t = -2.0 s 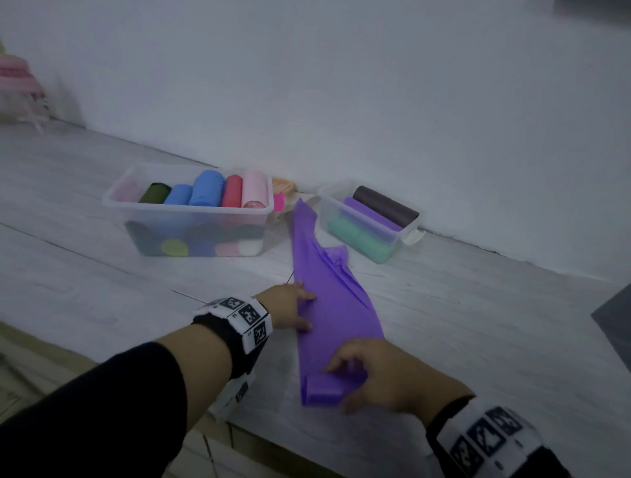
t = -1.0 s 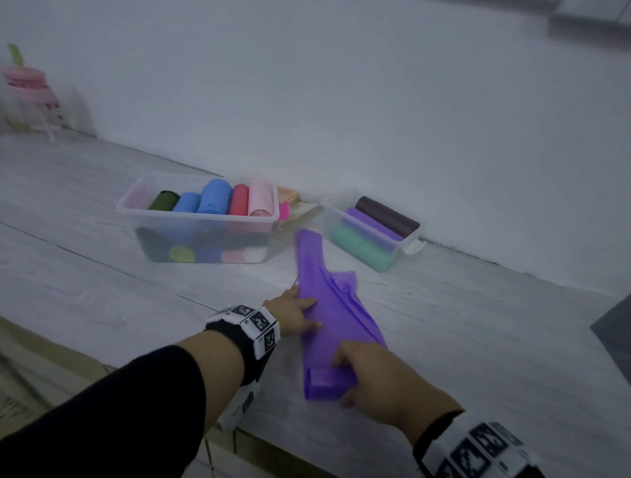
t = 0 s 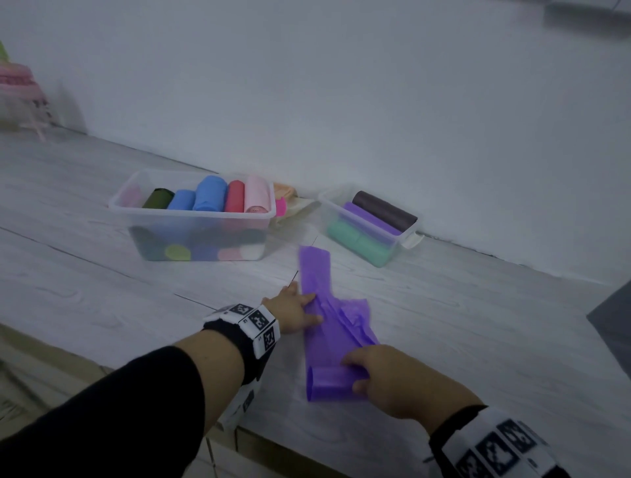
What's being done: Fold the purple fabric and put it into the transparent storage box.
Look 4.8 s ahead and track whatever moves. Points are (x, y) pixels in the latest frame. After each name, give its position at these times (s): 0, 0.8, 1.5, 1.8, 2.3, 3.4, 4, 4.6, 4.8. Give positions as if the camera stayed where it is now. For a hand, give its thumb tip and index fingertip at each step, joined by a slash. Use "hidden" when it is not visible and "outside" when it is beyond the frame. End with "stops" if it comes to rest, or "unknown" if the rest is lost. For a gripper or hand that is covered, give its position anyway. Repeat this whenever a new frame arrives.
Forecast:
purple fabric: (335, 335) (334, 327) (331, 346) (329, 344) (328, 338) (324, 334) (325, 319) (329, 312) (325, 310)
left hand: (322, 318)/(312, 289) (317, 327)/(314, 290) (315, 321)/(316, 293) (314, 321)/(313, 291) (315, 312)/(305, 284) (309, 315)/(316, 292) (299, 314)/(313, 308) (314, 303)/(304, 284) (307, 315)/(293, 314)
right hand: (348, 379)/(335, 352) (348, 361)/(333, 329) (352, 373)/(343, 349) (348, 344)/(342, 332) (340, 365)/(331, 328) (338, 348)/(324, 324) (329, 328)/(327, 315) (344, 318)/(329, 292) (344, 316)/(330, 295)

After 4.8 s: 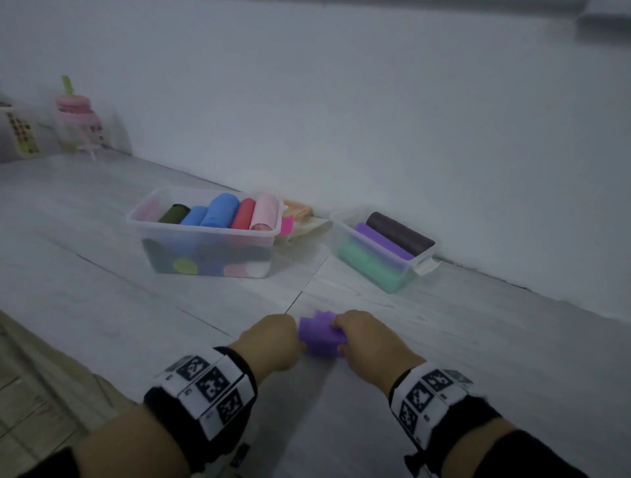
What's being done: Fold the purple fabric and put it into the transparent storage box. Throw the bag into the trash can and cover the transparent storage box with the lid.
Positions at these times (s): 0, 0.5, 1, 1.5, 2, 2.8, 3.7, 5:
purple fabric: (322, 335) (327, 318) (328, 315) (329, 316) (383, 205) (376, 237) (367, 237) (366, 234)
left hand: (302, 339)/(290, 336) (320, 323)/(317, 324) (320, 325)/(325, 322) (329, 292)/(327, 292) (374, 182)/(369, 181) (362, 227)/(367, 224) (354, 235)/(361, 230) (346, 217)/(340, 210)
right hand: (341, 344)/(330, 320) (341, 334)/(340, 306) (325, 332)/(335, 307) (327, 317)/(329, 298) (382, 224)/(394, 203) (382, 248)/(388, 234) (372, 239)/(369, 232) (367, 240)/(370, 248)

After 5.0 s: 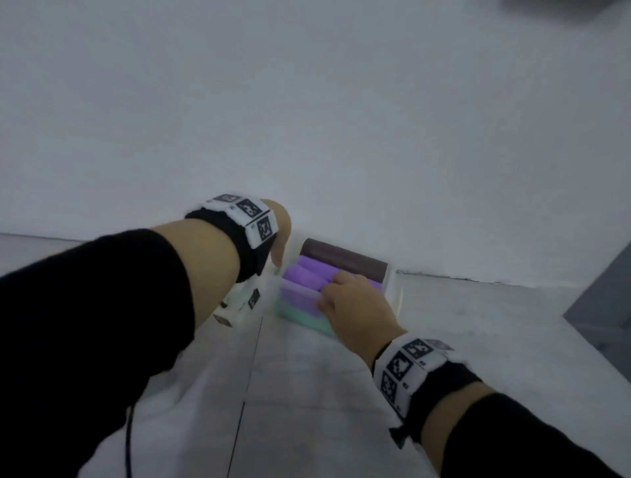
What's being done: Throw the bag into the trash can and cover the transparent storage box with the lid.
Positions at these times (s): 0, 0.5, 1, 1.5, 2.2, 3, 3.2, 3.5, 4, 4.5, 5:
purple fabric: (311, 283) (469, 327) stops
large transparent box with pink latches: hidden (119, 362) (43, 404) (269, 364) (312, 323) (312, 329) stops
small transparent box with white latches: (325, 301) (338, 312) (394, 354) (459, 360) (451, 329) (471, 332) stops
cream printed plastic bag: (225, 278) (225, 278) (225, 278) (225, 278) (225, 278) (147, 327) (151, 327) (146, 293) (71, 309) (60, 327) hidden
left hand: (280, 269)/(267, 260) (153, 353)/(114, 321) (142, 411)/(156, 374) (334, 396)/(356, 357) (359, 346)/(370, 313) (112, 351)/(127, 329) (110, 333)/(139, 317) (68, 295)/(78, 300) outside outside unknown
right hand: (316, 295)/(320, 300) (365, 334)/(366, 332) (403, 396)/(416, 367) (490, 400)/(504, 369) (476, 341)/(477, 327) (132, 396)/(147, 356) (142, 388)/(178, 316) (104, 375)/(156, 333) (55, 365)/(106, 313) outside unknown

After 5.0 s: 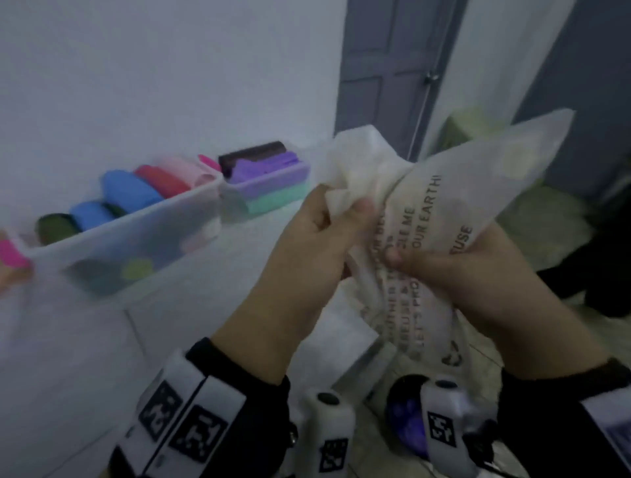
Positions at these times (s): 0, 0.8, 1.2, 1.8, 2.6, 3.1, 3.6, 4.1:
cream printed plastic bag: (429, 227) (474, 375) (441, 404) (420, 405) (532, 385) hidden hidden hidden
left hand: (365, 202)/(371, 192) (451, 367)/(453, 353) (431, 396)/(425, 387) (408, 406)/(407, 404) (518, 303)/(520, 286) (407, 218)/(396, 192) (67, 363)/(25, 361) (10, 355)/outside
right hand: (391, 261)/(383, 221) (461, 412)/(462, 385) (435, 420)/(428, 409) (412, 429)/(412, 411) (533, 311)/(522, 286) (425, 229)/(415, 198) (126, 282)/(81, 238) (95, 271)/(33, 215)

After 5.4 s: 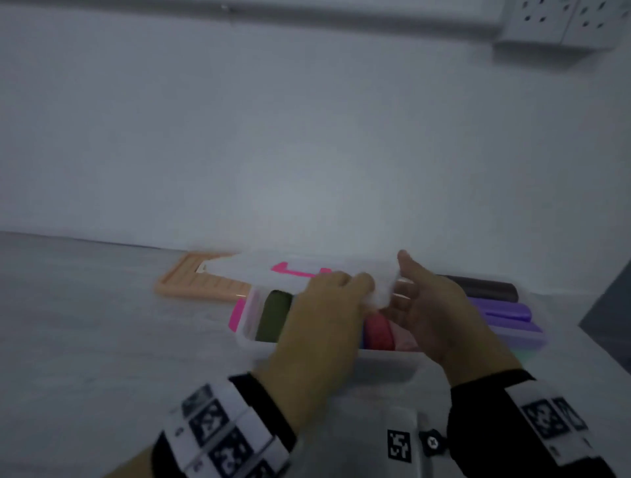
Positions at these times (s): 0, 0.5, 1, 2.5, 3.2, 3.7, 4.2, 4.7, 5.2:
large transparent box with pink latches: (355, 345) (355, 345) (355, 345) (355, 345) (335, 356) (322, 315) (322, 282) (326, 278) (326, 278)
small transparent box with white latches: (513, 333) (513, 333) (513, 333) (513, 333) (513, 333) (513, 333) (513, 333) (513, 333) (475, 335)
transparent lid with pink handle: (301, 273) (333, 301) (332, 308) (335, 309) (335, 308) (329, 279) (329, 255) (331, 248) (331, 248)
orange lid with white handle: (202, 277) (202, 277) (202, 277) (202, 277) (202, 277) (202, 277) (202, 277) (212, 291) (229, 291)
left hand: (365, 299)/(370, 282) (277, 285)/(265, 267) (271, 298)/(258, 279) (271, 295)/(265, 274) (255, 292)/(253, 295) (258, 261)/(253, 261) (239, 315)/(230, 294) (219, 306)/(226, 302) (208, 304)/(205, 298)
right hand: (396, 259)/(381, 271) (422, 300)/(406, 295) (408, 298)/(409, 299) (414, 296)/(424, 308) (415, 297)/(422, 313) (330, 283)/(341, 265) (320, 276)/(315, 259) (359, 273)/(382, 248) (434, 336)/(435, 332)

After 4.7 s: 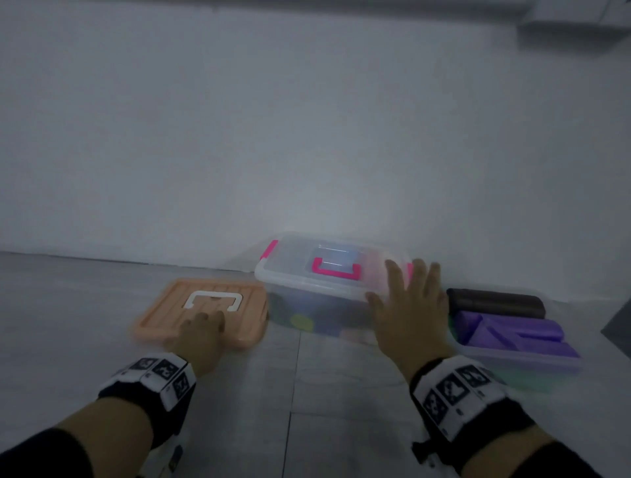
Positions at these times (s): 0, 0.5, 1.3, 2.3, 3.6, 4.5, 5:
small transparent box with white latches: (513, 357) (506, 364) outside outside outside outside outside
orange lid with white handle: (205, 311) (221, 321) (311, 377) (412, 410) (412, 407) (412, 406) (454, 418)
left hand: (212, 333)/(220, 327) (197, 338)/(193, 332) (294, 410)/(310, 429) (341, 374)/(346, 332) (323, 361)/(300, 325) (321, 367)/(326, 381) (349, 369)/(353, 390)
right hand: (371, 295)/(395, 264) (460, 367)/(460, 361) (465, 380)/(472, 356) (497, 410)/(488, 377) (506, 402)/(518, 423) (499, 400)/(504, 432) (430, 406)/(442, 368)

